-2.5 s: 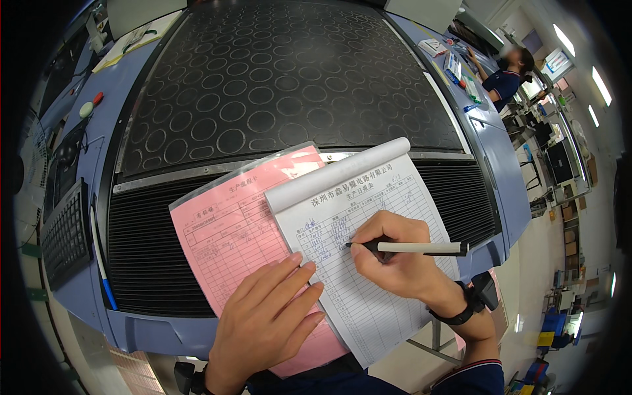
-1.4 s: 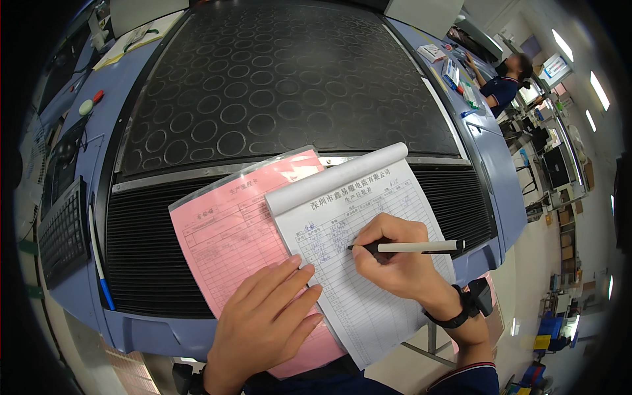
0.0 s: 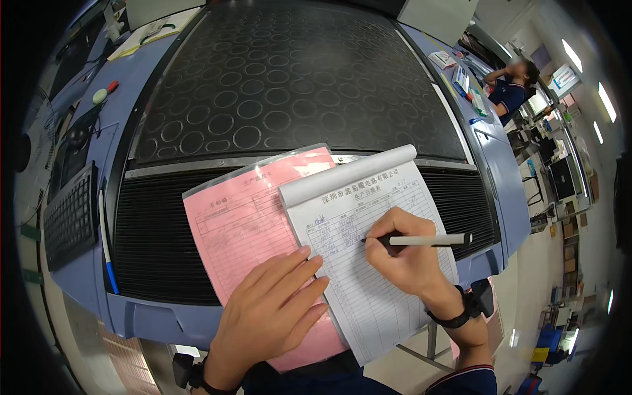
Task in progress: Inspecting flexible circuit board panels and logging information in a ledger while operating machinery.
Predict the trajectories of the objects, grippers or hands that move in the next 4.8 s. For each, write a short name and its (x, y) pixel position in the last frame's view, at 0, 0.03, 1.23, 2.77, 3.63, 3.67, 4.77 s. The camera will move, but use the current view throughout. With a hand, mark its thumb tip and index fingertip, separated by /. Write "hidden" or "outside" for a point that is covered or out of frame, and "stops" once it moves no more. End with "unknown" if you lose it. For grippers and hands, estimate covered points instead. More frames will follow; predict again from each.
white and black pen: (417, 240) (421, 236) (440, 221) (465, 210) (452, 221) (452, 221) (455, 213)
pink form in plastic sleeve: (262, 252) (262, 252) (262, 248) (248, 268) (261, 259) (261, 259) (264, 254)
left hand: (321, 309)/(322, 286) (321, 309)/(322, 286) (318, 307)/(319, 283) (321, 319)/(301, 288) (312, 318)/(304, 285) (311, 319)/(304, 286) (311, 310)/(305, 282)
right hand: (371, 240)/(378, 239) (374, 239)/(381, 238) (398, 221)/(402, 220) (428, 210)/(432, 206) (415, 217)/(417, 213) (415, 217)/(417, 213) (419, 212)/(422, 211)

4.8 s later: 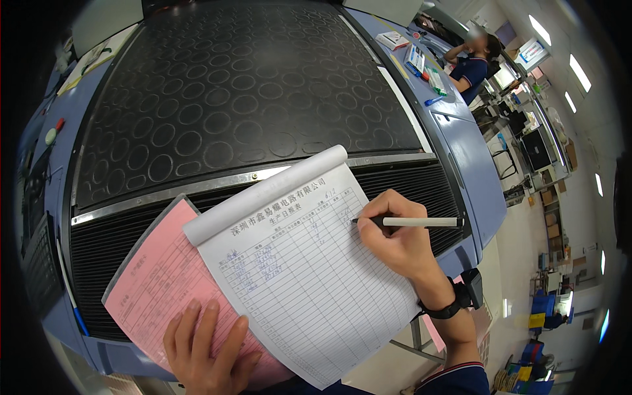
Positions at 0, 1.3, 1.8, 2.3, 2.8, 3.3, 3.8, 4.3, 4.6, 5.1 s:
white and black pen: (408, 221) (441, 182) (293, 276) (264, 281) (273, 253) (255, 322) (444, 227) (464, 196) (477, 193) (477, 193)
white ledger pad: (304, 265) (344, 233) (293, 297) (335, 303) (320, 278) (329, 289) (533, 271) (501, 221) (486, 186) (484, 172)
pink form in plastic sleeve: (188, 296) outside outside outside stops
left hand: (249, 345)/(237, 318) outside outside (269, 262)/(238, 222) (272, 244)/(248, 233) (238, 290)/(218, 291) (436, 198)/(429, 220) (463, 195)/(448, 181) (464, 227)/(454, 208) (247, 364)/(239, 342)
right hand: (362, 225)/(366, 223) (403, 172)/(404, 181) (330, 242)/(320, 226) (383, 350)/(388, 347) (332, 348)/(333, 314) (344, 355)/(346, 321) (501, 325)/(504, 308) (504, 255)/(503, 244) (495, 217)/(491, 212) (434, 317)/(424, 326)

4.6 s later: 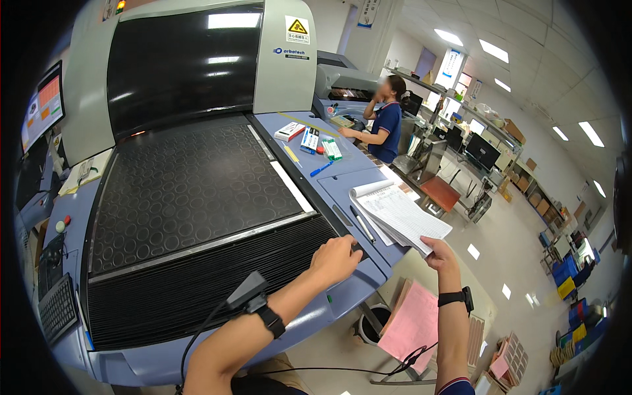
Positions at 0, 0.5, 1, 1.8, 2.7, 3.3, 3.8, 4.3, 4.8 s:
pink form sheet: (412, 326) (421, 321) (399, 296) (392, 277) (392, 277) (392, 277) hidden hidden hidden
copper circuit panel: (449, 329) (449, 329) (449, 329) (449, 329) (436, 328) (437, 318) (416, 310) (304, 278) (111, 171)
stack of copper circuit panels: (470, 341) (470, 341) (470, 341) (470, 341) (433, 333) (415, 327) stops
left hand: (359, 253)/(351, 242) (192, 351)/(190, 340) (153, 345)/(155, 340) (144, 347)/(143, 336) (140, 340)/(137, 329) (133, 350)/(132, 340) (110, 360)/(109, 354) (100, 325)/(96, 313) (59, 242)/(79, 230)
right hand: (423, 234)/(420, 232) (396, 341)/(391, 352) (376, 320)/(376, 308) (364, 353)/(359, 354) (415, 352)/(410, 357) (412, 340)/(419, 342) (442, 340)/(445, 336) unknown

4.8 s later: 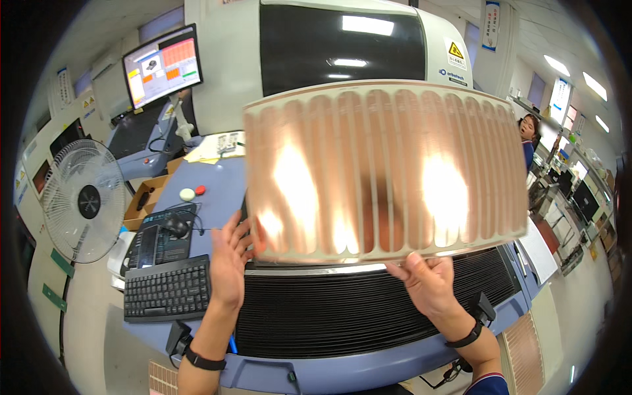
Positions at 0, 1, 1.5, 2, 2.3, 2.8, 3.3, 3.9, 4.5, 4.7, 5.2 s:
copper circuit panel: (385, 173) (372, 209) (376, 220) (386, 223) (377, 225) (347, 216) (439, 171) (350, 240) (344, 240) (345, 240) (354, 231)
left hand: (216, 229)/(245, 216) (211, 254)/(230, 239) (217, 249)/(240, 238) (218, 248)/(240, 238) (217, 252)/(234, 241) (242, 254)/(250, 241) (246, 249)/(246, 231) (271, 260)/(281, 250) (263, 267)/(274, 250) (264, 267)/(273, 249) (250, 278)/(260, 261)
right hand: (411, 254)/(397, 241) (364, 298)/(358, 278) (371, 296)/(365, 278) (368, 301)/(362, 279) (364, 299)/(359, 280) (397, 281)/(381, 276) (449, 225)/(441, 220) (409, 258)/(406, 254) (405, 266)/(404, 258) (403, 266)/(403, 257) (486, 212)/(480, 211)

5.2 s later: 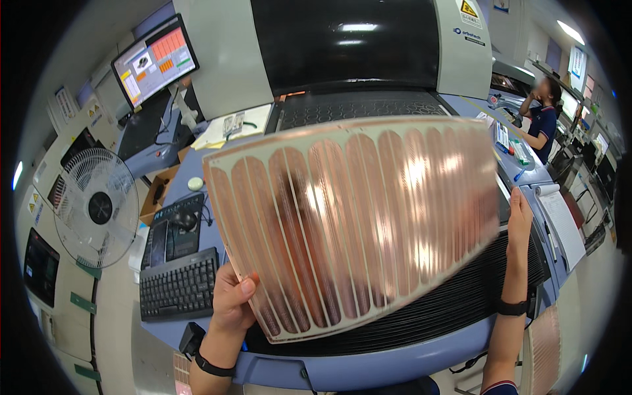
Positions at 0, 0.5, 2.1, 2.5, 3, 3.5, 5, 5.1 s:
copper circuit panel: (360, 225) (375, 231) (370, 201) (362, 205) (362, 207) (373, 191) (371, 142) (364, 131)
left hand: (246, 281)/(259, 258) (216, 246)/(241, 225) (303, 280)/(284, 249) (305, 282)/(285, 253) (293, 265)/(274, 242) (264, 237)/(257, 219) (266, 252)/(256, 227) (265, 253)/(255, 228)
right hand: (517, 188)/(510, 185) (525, 191)/(511, 183) (406, 250)/(406, 228) (405, 262)/(415, 235) (401, 250)/(405, 230) (409, 219)/(404, 206) (398, 105)/(396, 94) (398, 102)/(397, 92)

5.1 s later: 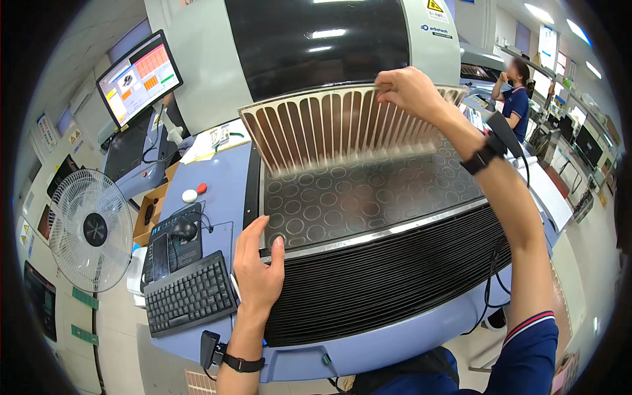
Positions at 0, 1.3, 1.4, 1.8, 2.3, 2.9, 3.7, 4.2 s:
copper circuit panel: (351, 126) (341, 197) (347, 192) (353, 192) stops
left hand: (276, 241)/(265, 219) (300, 259)/(282, 257) (304, 252)/(288, 250) (322, 275)/(310, 246) (322, 282)/(319, 259) stops
right hand: (381, 96)/(379, 87) (362, 146)/(363, 123) (285, 97)/(297, 85) (180, 228)/(183, 206) (187, 234)/(180, 218) (186, 236)/(178, 225) stops

